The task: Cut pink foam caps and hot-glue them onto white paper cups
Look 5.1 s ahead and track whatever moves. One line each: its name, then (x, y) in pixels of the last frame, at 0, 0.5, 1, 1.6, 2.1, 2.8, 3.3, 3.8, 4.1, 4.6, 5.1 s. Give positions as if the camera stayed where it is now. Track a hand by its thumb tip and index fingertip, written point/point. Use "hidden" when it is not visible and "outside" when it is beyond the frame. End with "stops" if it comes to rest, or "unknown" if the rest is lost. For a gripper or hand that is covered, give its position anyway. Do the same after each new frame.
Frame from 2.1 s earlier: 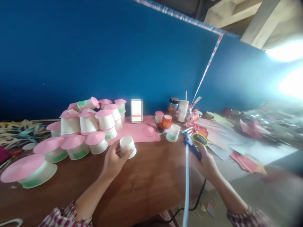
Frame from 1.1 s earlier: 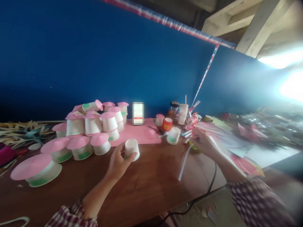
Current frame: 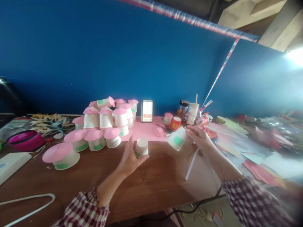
white paper cup with green patch: (178, 138) (171, 150) (193, 133) (188, 133) (201, 132) (193, 136) (185, 134) (178, 132) stops
white paper cup with green patch: hidden (169, 160) (172, 149) (176, 140) (181, 137) (181, 141) stops
left hand: (146, 153)/(136, 136) (168, 158)/(166, 164) (172, 152)/(170, 156) (174, 154)/(172, 149) (179, 142)/(180, 144) (181, 161)/(179, 156) (142, 147)/(132, 133) (146, 152)/(141, 143) (145, 152)/(141, 143) (144, 152)/(140, 141) (144, 148)/(139, 138)
right hand: (186, 130)/(186, 126) (181, 141)/(179, 132) (205, 127)/(199, 125) (198, 128)/(196, 129) (211, 127)/(207, 127) (204, 130)/(199, 130) unknown

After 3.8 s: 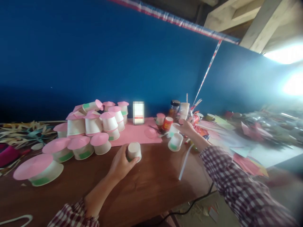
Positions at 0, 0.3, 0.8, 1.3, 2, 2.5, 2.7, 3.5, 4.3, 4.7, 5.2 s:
pink foam cap: (151, 132) (151, 132) (150, 131) (146, 130) (136, 154) (129, 137) (131, 139) (132, 146) stops
left hand: (138, 156)/(133, 147) (137, 156)/(132, 147) (136, 156)/(132, 145) (135, 152)/(130, 142) (131, 148)/(129, 154) (118, 138)/(118, 140) (121, 140)/(121, 141) (127, 145)/(127, 149) (128, 147)/(127, 150) (128, 147)/(128, 150) (133, 147)/(131, 145)
right hand: (174, 125)/(177, 121) (163, 125)/(164, 123) (151, 131)/(153, 129) (149, 129)/(148, 126) (136, 147)/(130, 142) (142, 132)/(141, 134) (141, 134)/(141, 139) (139, 142)/(144, 148) stops

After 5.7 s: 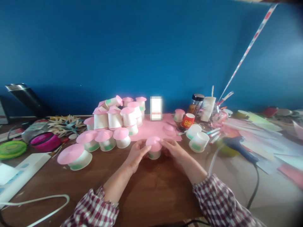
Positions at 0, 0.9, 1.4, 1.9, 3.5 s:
white paper cup with green patch: (154, 153) (154, 153) (154, 153) (154, 153) (155, 133)
pink foam cap: (154, 143) (153, 143) (154, 143) (154, 144) (157, 124)
left hand: (153, 144)/(150, 141) (152, 144)/(150, 141) (152, 144)/(150, 141) (152, 144)/(150, 141) (151, 144)/(153, 148)
right hand: (160, 139)/(165, 148) (157, 144)/(161, 148) (159, 140)/(162, 148) (158, 150)/(161, 145) (157, 136)/(159, 122)

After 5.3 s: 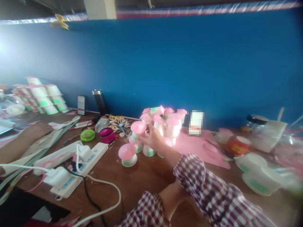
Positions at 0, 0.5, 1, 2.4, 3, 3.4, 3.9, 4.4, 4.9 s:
white paper cup with green patch: (250, 163) (250, 163) (250, 163) (253, 161) (211, 157) (208, 163) (206, 171) (202, 169) (200, 169)
right hand: (138, 137)/(143, 128) (139, 140)/(145, 130) (193, 158)/(192, 153) (255, 158)/(259, 152) (231, 157)/(222, 157) (223, 161)/(216, 154) (212, 176)/(214, 155) (218, 174)/(214, 165) outside

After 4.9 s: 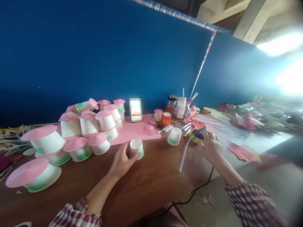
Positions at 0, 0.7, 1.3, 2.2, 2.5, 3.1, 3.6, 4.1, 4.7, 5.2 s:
blue hot glue gun: (201, 135) (191, 137) (178, 139) (159, 152) (167, 155) (161, 165) (164, 163) (165, 162) (162, 161) (162, 161)
left hand: (139, 153)/(134, 142) (139, 152)/(135, 142) (140, 154)/(136, 143) (142, 159)/(140, 145) stops

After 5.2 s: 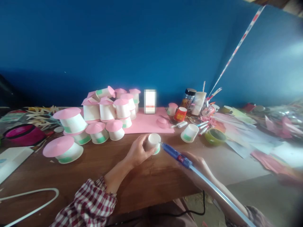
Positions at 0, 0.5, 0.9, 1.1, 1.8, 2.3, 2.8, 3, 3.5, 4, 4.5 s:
blue hot glue gun: (178, 156) (178, 157) (181, 153) (182, 153) (207, 142) (222, 134) (225, 133) (222, 133) stops
pink foam cap: (162, 120) (162, 120) (162, 120) (162, 120) (162, 120) (162, 120) (162, 120) (162, 120) (162, 120) (163, 120) (163, 112)
right hand: (180, 162)/(177, 156) (180, 163)/(177, 158) (180, 160)/(178, 154) (181, 160)/(181, 158) (208, 153)/(209, 141) (224, 142)/(226, 132) (216, 132)/(218, 127) (199, 131)/(199, 124) (168, 121)/(168, 120) (162, 120)/(162, 117) (167, 110)/(164, 109)

